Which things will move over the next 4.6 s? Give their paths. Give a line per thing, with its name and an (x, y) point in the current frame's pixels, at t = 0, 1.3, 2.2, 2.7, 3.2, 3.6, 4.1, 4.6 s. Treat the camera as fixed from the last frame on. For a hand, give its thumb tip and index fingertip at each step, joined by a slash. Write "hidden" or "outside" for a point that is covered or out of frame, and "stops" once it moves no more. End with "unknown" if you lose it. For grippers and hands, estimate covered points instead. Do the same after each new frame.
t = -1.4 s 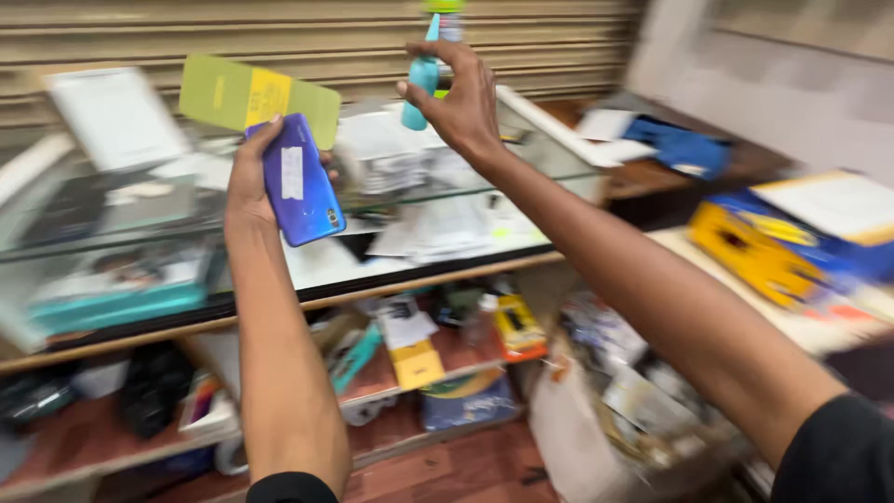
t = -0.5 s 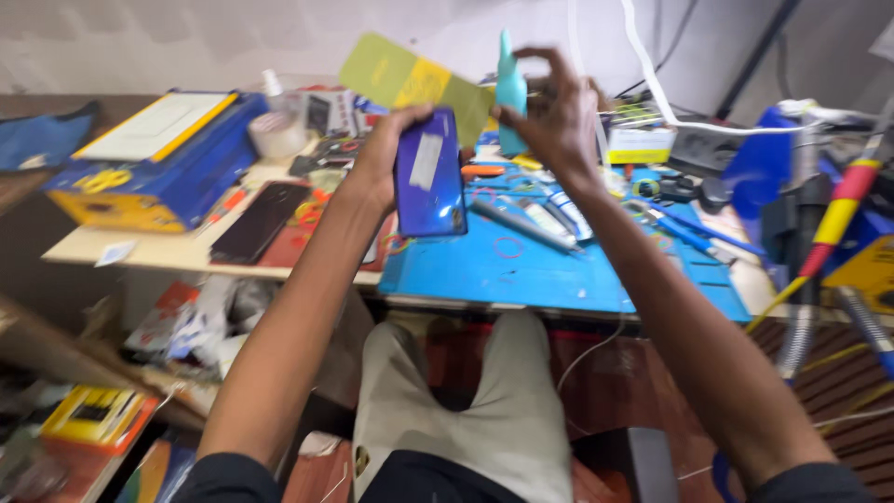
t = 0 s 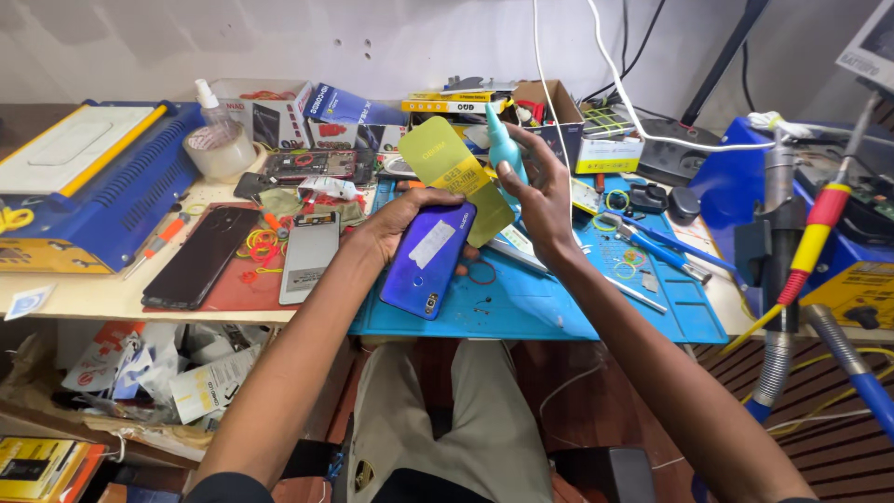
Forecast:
blue-purple smartphone with white label: (427, 257) (408, 253) (432, 238) (432, 233) (439, 242) stops
green and yellow screen protector sheet: (455, 177) (406, 177) (405, 165) (412, 164) (420, 174) stops
teal squeeze bottle with nozzle: (504, 154) (467, 177) (468, 173) (484, 171) (480, 178) (505, 164) (489, 157) (481, 153)
left hand: (458, 194)/(476, 213) (422, 215)/(440, 206) (426, 172)/(426, 172) (428, 173)/(344, 146) (445, 178)/(444, 185) (425, 172)/(424, 188) stops
right hand: (495, 170)/(500, 131) (457, 188)/(464, 155) (468, 174)/(472, 162) (485, 170)/(491, 159) (484, 174)/(486, 166) (488, 167)/(502, 153) (480, 166)/(492, 150) (471, 161)/(479, 144)

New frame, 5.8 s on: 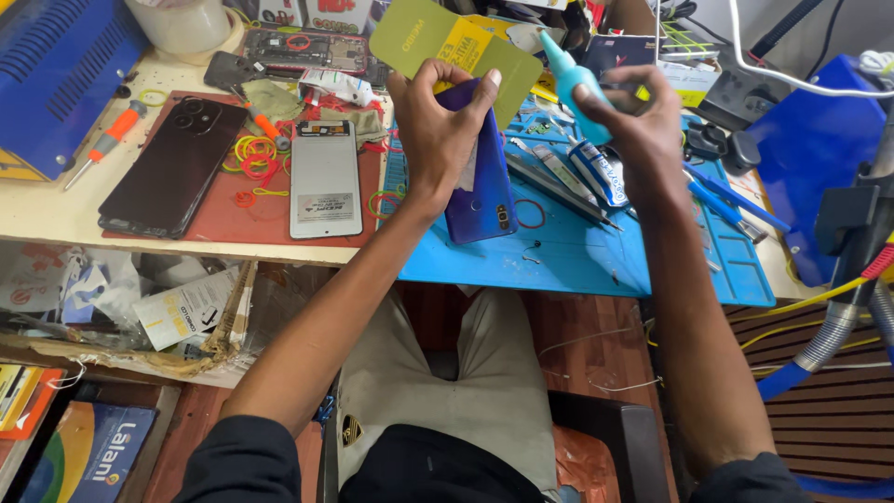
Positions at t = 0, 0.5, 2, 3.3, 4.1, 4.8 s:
blue-purple smartphone with white label: (481, 168) (485, 167) (485, 162) (463, 181) (458, 208) (457, 192)
green and yellow screen protector sheet: (458, 50) (462, 48) (541, 77) (523, 101) (515, 112) (553, 105)
teal squeeze bottle with nozzle: (578, 92) (553, 122) hidden (567, 107) (567, 107) hidden
left hand: (495, 77)/(463, 90) (492, 75)/(471, 90) (501, 117)/(525, 120) (504, 164)/(506, 158) (519, 189)/(514, 202) (469, 106)/(515, 168)
right hand: (580, 97)/(609, 82) (524, 157)/(567, 108) (538, 147)/(546, 140) (533, 158)/(532, 153) (541, 169)/(539, 147) (537, 171)/(540, 149)

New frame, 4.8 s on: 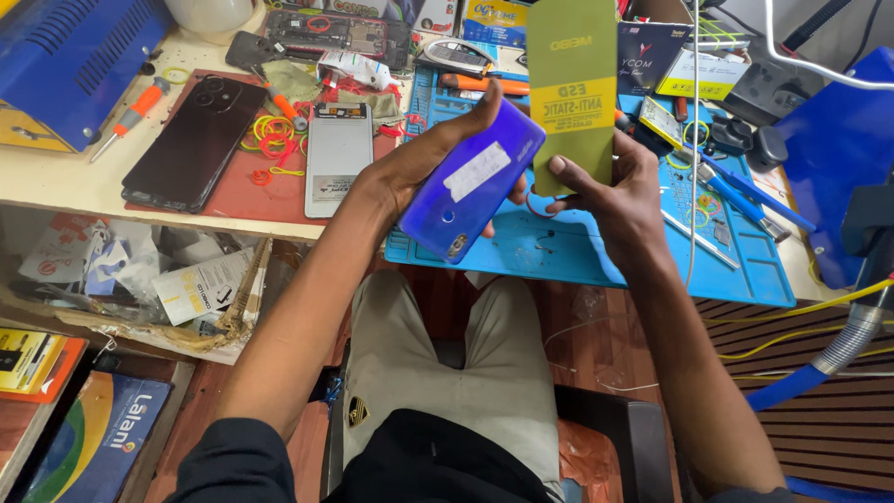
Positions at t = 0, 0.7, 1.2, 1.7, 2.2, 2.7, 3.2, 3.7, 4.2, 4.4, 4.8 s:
blue-purple smartphone with white label: (472, 179) (474, 186) (467, 167) (472, 174) (493, 174) (487, 174) (485, 174) (494, 175) (499, 177) (504, 175) (523, 158)
green and yellow screen protector sheet: (573, 91) (568, 81) (582, 121) (576, 77) (579, 55) (576, 69) (592, 69) (615, 69) (598, 62) (596, 65) (639, 71)
left hand: (487, 90)/(531, 156) (473, 82)/(537, 160) (466, 62)/(526, 103) (522, 116)/(518, 102) (544, 97)/(515, 90) (539, 79)/(494, 106) (510, 72)/(475, 104) (510, 75)/(470, 102) (522, 69)/(472, 101) (526, 63)/(482, 99) (543, 107)/(512, 55)
right hand: (554, 159)/(558, 137) (560, 148)/(560, 139) (532, 169)/(530, 153) (538, 137)/(533, 124) (546, 112)/(545, 103) (546, 130)/(538, 125) (541, 130)/(542, 121) (535, 132)/(546, 127) (528, 130)/(543, 121) (534, 137)/(543, 128) (553, 142)/(564, 130)

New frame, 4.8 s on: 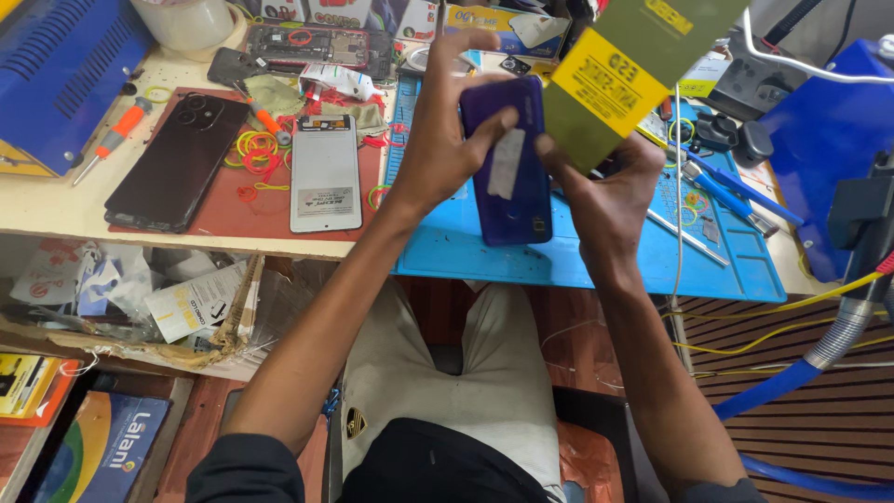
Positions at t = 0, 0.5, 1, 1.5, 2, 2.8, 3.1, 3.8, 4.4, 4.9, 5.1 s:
blue-purple smartphone with white label: (508, 161) (492, 162) (473, 179) (489, 173) (498, 172) (485, 161) (485, 164) (490, 156) (486, 140) (493, 137) (496, 136)
green and yellow screen protector sheet: (622, 70) (642, 86) (595, 118) (636, 93) (610, 188) (588, 252) (586, 247) (607, 202) (600, 137) (617, 122) (630, 111)
left hand: (525, 110)/(493, 58) (511, 136)/(534, 60) (461, 66)/(522, 101) (492, 75)/(502, 88) (483, 83)/(500, 115) (434, 82)/(466, 162) (446, 85)/(459, 166) (503, 124)/(464, 150) (492, 119)/(480, 120) (496, 129)/(482, 116) (509, 121)/(498, 106)
right hand: (539, 144)/(550, 131) (551, 140)/(550, 142) (519, 161)/(522, 162) (532, 160)/(540, 158) (527, 178)/(565, 157) (502, 191)/(521, 190) (505, 198)/(521, 201) (515, 197)/(539, 182) (519, 178)/(533, 162) (525, 171)/(539, 155) (538, 165)/(547, 153)

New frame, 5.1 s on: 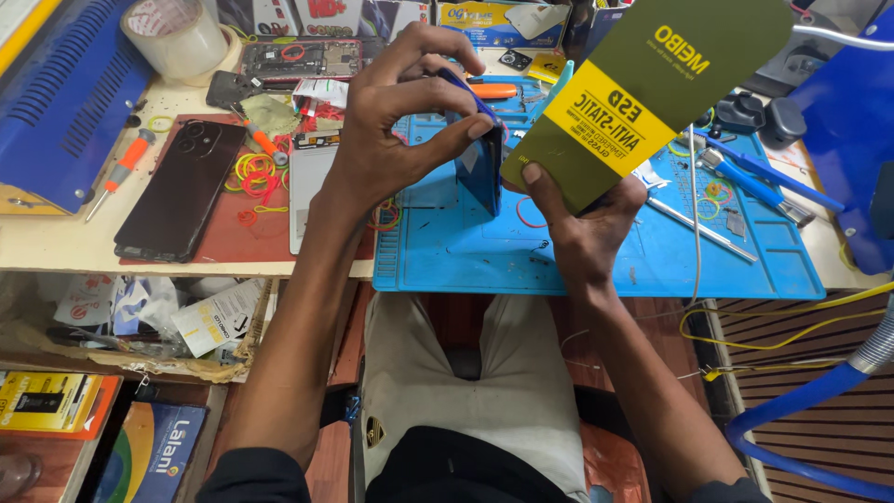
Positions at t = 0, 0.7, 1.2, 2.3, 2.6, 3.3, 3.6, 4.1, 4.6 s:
blue-purple smartphone with white label: (478, 147) (484, 147) (484, 152) (482, 163) (482, 167) (481, 160) (504, 162) (510, 174) (516, 179)
green and yellow screen protector sheet: (629, 103) (626, 162) (620, 193) (631, 212) (590, 212) (622, 195) (666, 165) (667, 163) (672, 175)
left hand: (489, 130)/(476, 115) (476, 128)/(468, 118) (465, 140)/(467, 136) (449, 147)/(482, 141) (449, 151)/(473, 147) (457, 156)/(434, 145) (465, 146)/(484, 138) (474, 159)/(499, 155) (473, 156)/(503, 159)
right hand: (531, 171)/(541, 156) (519, 172)/(545, 152) (514, 185)/(555, 158) (516, 187)/(525, 168) (510, 193)/(521, 176) (514, 195)/(528, 178) (541, 193)/(565, 173) (543, 202)/(572, 174) (550, 210)/(575, 170)

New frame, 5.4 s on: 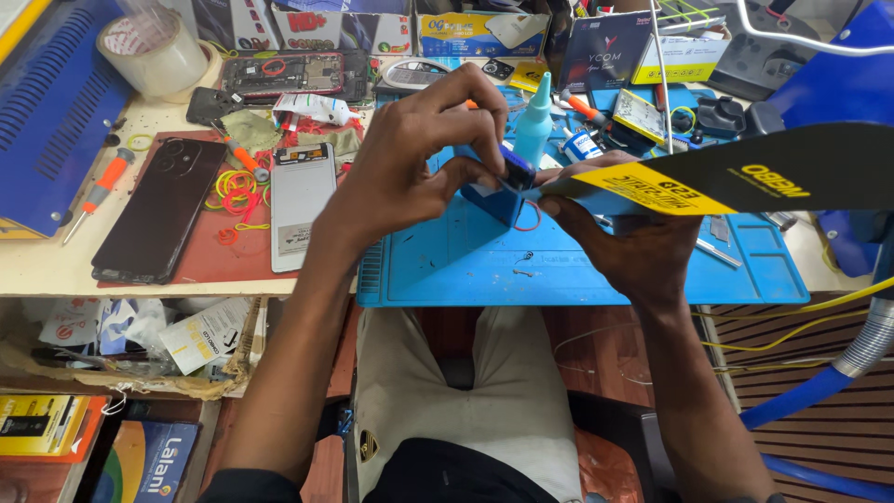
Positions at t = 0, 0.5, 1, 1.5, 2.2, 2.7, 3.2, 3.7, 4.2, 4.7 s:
blue-purple smartphone with white label: (503, 182) (495, 174) (494, 169) (494, 168) (496, 169) (492, 166) (497, 161) stops
green and yellow screen protector sheet: (670, 179) (700, 131) (691, 137) (686, 131) (682, 155) (668, 167) (651, 173) (587, 231) (618, 260) (644, 154)
left hand: (479, 178)/(486, 165) (518, 172)/(511, 144) (516, 163)/(512, 139) (512, 158)/(510, 137) (511, 162)/(515, 145) (508, 159)/(512, 148) (514, 159)/(516, 148) (504, 182)/(507, 171) (505, 183)/(499, 170) (505, 167)/(509, 148)
right hand: (546, 205)/(566, 179) (558, 175)/(588, 146) (555, 176)/(577, 148) (545, 177)/(575, 138) (544, 178)/(561, 156) (537, 184)/(552, 165) (534, 190)/(550, 172) (527, 198)/(542, 188) (526, 198)/(536, 181) (531, 176)/(566, 147)

